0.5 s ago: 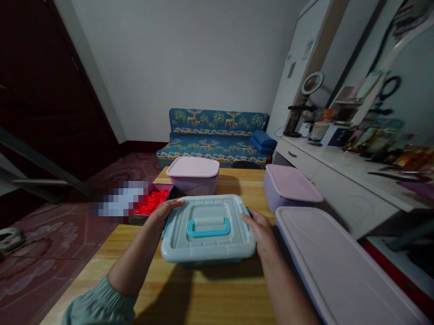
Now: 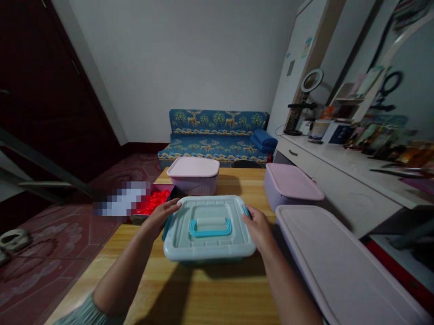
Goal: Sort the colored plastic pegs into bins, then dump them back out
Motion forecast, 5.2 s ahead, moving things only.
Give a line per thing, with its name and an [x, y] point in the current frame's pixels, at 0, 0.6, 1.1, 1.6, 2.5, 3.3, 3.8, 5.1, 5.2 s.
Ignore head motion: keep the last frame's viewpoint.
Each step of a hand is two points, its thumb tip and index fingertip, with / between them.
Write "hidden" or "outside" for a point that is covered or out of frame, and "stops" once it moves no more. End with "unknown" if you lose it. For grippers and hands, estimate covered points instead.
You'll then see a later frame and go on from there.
teal lidded box with handle: [210, 232] [212, 232] [212, 231] [219, 230] [244, 187] stops
blue patterned tin of red pegs: [151, 205] [151, 205] [151, 205] [151, 205] [151, 205] [152, 204] [160, 222] [184, 229] [184, 229]
left hand: [184, 206]/[185, 203] [179, 223]/[169, 236] [179, 222]/[177, 229] [187, 221]/[186, 221] [251, 197]/[245, 202] [172, 211]/[171, 203] [166, 234]/[167, 239] [129, 232]/[131, 224] [125, 229]/[126, 220]
right hand: [243, 215]/[237, 208] [242, 216]/[239, 205] [244, 216]/[246, 207] [246, 267]/[243, 253] [252, 216]/[257, 210] [242, 221]/[236, 217] [233, 225]/[229, 222] [211, 238]/[212, 232] [211, 239]/[211, 232]

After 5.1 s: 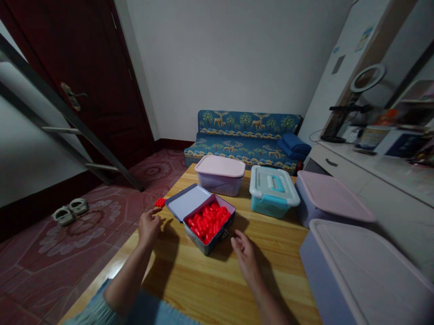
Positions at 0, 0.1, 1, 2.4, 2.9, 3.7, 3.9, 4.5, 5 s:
blue patterned tin of red pegs: [208, 224] [208, 224] [208, 223] [207, 223] [193, 212] stops
left hand: [161, 216]/[163, 209] [158, 212]/[159, 205] [182, 210]/[185, 199] [215, 245]/[213, 231] [205, 229]/[202, 222] [223, 250]/[229, 250] [223, 249]/[227, 251] [222, 247]/[224, 249] [222, 247]/[224, 249]
right hand: [234, 238]/[234, 232] [234, 238]/[234, 232] [231, 239]/[231, 234] [243, 235]/[237, 232] [242, 237]/[237, 234] [236, 233]/[233, 229] [234, 235]/[232, 230] [230, 243]/[228, 239] [230, 244]/[227, 241]

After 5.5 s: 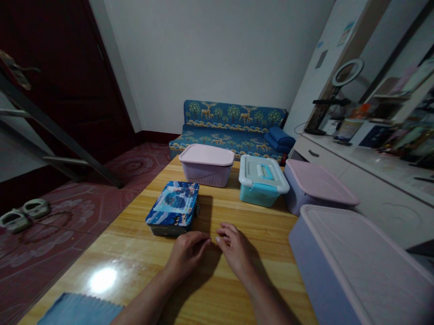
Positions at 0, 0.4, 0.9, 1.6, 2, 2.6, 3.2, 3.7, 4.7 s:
teal lidded box with handle: [262, 181] [262, 181] [262, 181] [262, 181] [260, 178] [261, 178] [261, 178] [251, 179] [252, 173]
lilac bin with pale pink lid: [207, 165] [207, 165] [207, 165] [207, 165] [207, 165] [207, 165] [206, 166] [195, 164] [195, 163]
left hand: [209, 241]/[211, 243] [209, 241]/[211, 243] [209, 241]/[210, 243] [214, 242]/[219, 244] [211, 242]/[216, 244] [211, 158]/[211, 151] [232, 165]/[229, 158] [220, 163]/[218, 157] [220, 163]/[218, 157]
right hand: [219, 238]/[215, 234] [219, 238]/[215, 234] [221, 240]/[216, 236] [259, 186]/[254, 191] [249, 176]/[247, 183] [252, 180]/[251, 189] [254, 182]/[253, 191] [267, 183]/[267, 191] [257, 179]/[255, 185]

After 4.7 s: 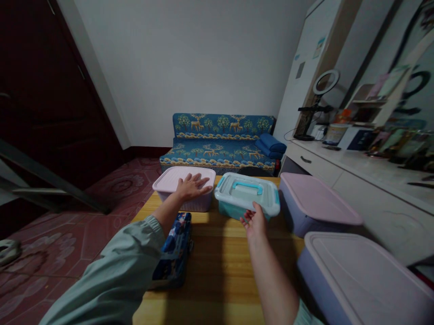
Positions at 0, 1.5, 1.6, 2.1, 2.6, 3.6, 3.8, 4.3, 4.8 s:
large purple bin: [349, 287] [349, 287] [349, 287] [349, 287] [349, 287] [349, 287] [349, 287] [349, 287] outside
large pale pink bin lid: [361, 279] [361, 279] [361, 279] [361, 279] [361, 279] [361, 279] [361, 279] [361, 279] outside
left hand: [212, 188]/[209, 179] [219, 195]/[216, 184] [219, 195]/[216, 185] [219, 195]/[216, 184] [219, 195]/[216, 184] [221, 196]/[218, 183] [245, 219]/[245, 204] [249, 254]/[247, 244] outside/[306, 307]
right hand: [253, 203]/[252, 210] [259, 200]/[260, 204] [259, 200]/[259, 204] [260, 200]/[259, 204] [260, 200]/[260, 204] [262, 201]/[258, 207] [247, 219]/[240, 222] [250, 255]/[249, 252] [361, 289]/[354, 266]

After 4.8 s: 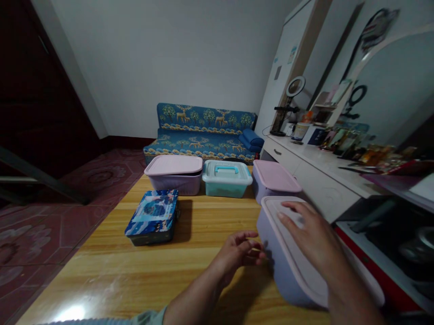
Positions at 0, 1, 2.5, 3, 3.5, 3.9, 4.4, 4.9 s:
blue patterned tin of red pegs: [153, 217] [153, 217] [153, 217] [153, 217] [153, 217] [155, 213] [135, 221] [130, 223]
large purple bin: [302, 255] [232, 272] [230, 261] [230, 261] [230, 261] [233, 260] [233, 258] [222, 256]
large pale pink bin lid: [313, 246] [233, 258] [244, 261] [305, 236] [290, 250] stops
heap of yellow plastic pegs: hidden hidden hidden [224, 259] [224, 259] [225, 258] [225, 258] [213, 255]
left hand: [257, 240]/[256, 235] [191, 276]/[192, 288] [184, 271]/[183, 286] [169, 259]/[170, 258] [145, 243]/[141, 232] [170, 231]/[169, 212] [149, 241]/[148, 220] [143, 242]/[144, 221]
right hand: [281, 213]/[282, 205] [232, 224]/[231, 212] [284, 252]/[281, 239] [337, 237]/[339, 237] [314, 243]/[314, 242] [266, 243]/[266, 226] [271, 258]/[269, 230] [223, 311]/[232, 321]

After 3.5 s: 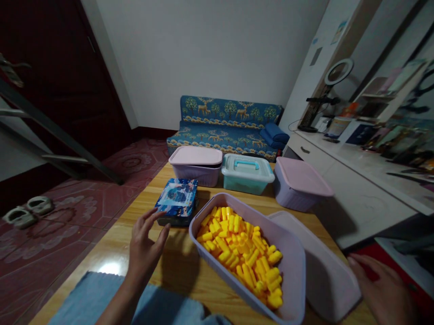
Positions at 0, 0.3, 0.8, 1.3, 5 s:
blue patterned tin of red pegs: [177, 201] [177, 199] [160, 204] [156, 205] [156, 199]
large purple bin: [249, 255] [250, 255] [250, 253] [239, 249] [230, 230]
heap of yellow plastic pegs: [241, 252] [242, 252] [242, 252] [230, 247] [218, 269]
left hand: [170, 224]/[166, 214] [191, 217]/[190, 200] [172, 223]/[172, 205] [167, 223]/[169, 205] [194, 217]/[199, 213]
right hand: [346, 255]/[345, 254] [288, 245]/[288, 228] [293, 261]/[292, 232] [239, 300]/[247, 312] unknown

